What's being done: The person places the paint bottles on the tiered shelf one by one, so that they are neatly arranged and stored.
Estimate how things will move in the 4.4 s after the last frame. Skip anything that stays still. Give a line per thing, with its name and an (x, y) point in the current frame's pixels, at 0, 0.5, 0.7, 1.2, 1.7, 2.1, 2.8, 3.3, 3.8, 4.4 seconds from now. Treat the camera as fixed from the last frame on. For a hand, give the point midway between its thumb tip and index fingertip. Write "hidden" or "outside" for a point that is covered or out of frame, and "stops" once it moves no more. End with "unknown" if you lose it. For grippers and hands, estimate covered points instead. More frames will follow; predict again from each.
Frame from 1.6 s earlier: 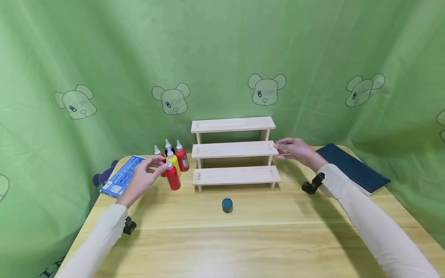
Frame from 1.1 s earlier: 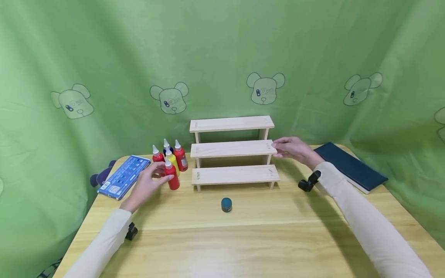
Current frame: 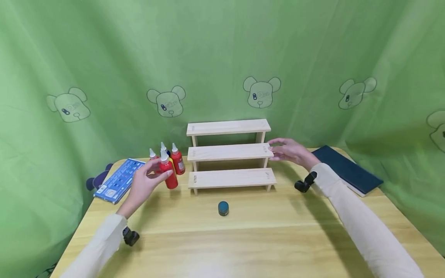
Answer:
red paint bottle: (168, 172) (178, 141) (182, 132) (201, 118) (224, 112) (238, 111) (242, 113) stops
left hand: (180, 164) (188, 133) (193, 125) (212, 110) (237, 103) (250, 104) (254, 105) (247, 109) (231, 111) (188, 120)

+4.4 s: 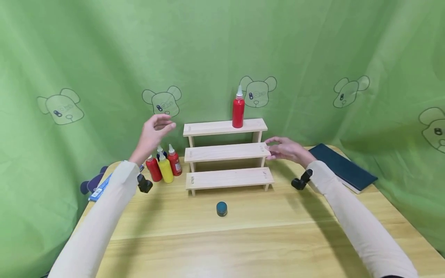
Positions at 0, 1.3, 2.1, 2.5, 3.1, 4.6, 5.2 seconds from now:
red paint bottle: (154, 169) (154, 169) (155, 167) (154, 167) (145, 156) (187, 115) (213, 115)
left hand: (184, 121) (155, 150) (166, 162) (165, 162) (157, 149) (200, 108) (225, 108)

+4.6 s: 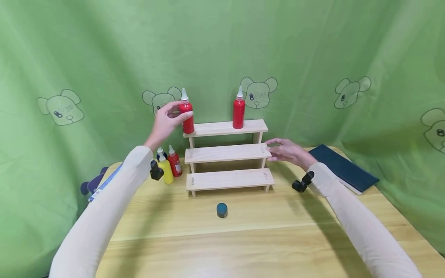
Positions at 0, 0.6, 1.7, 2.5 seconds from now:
red paint bottle: (187, 116) (213, 116) (221, 114) (221, 113)
left hand: (200, 109) (226, 109) (234, 108) (233, 113)

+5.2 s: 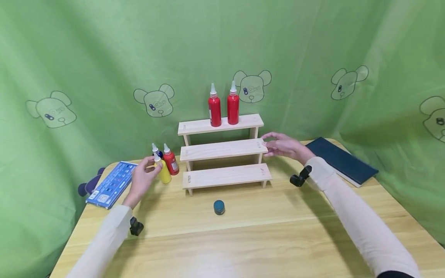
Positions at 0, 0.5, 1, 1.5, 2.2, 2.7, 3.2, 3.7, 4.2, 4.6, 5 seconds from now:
yellow paint bottle: (163, 171) (164, 172) (163, 173) (159, 170) (153, 149) (157, 128) (172, 111) (186, 112) (194, 114) stops
left hand: (171, 161) (173, 164) (173, 165) (170, 162) (164, 142) (169, 121) (182, 104) (197, 104) (205, 106) stops

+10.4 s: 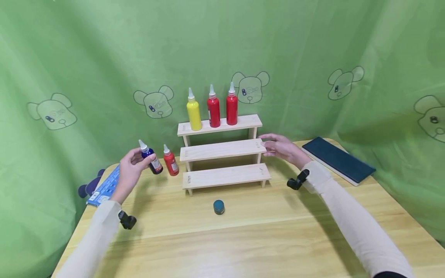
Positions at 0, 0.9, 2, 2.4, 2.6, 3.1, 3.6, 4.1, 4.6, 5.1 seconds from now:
dark blue paint bottle: (151, 159) (175, 136) (214, 132) (225, 133) (229, 134) (235, 134) stops
left hand: (162, 152) (186, 127) (226, 121) (237, 123) (241, 124) (247, 125) (243, 128) (228, 129) (210, 133) (179, 138)

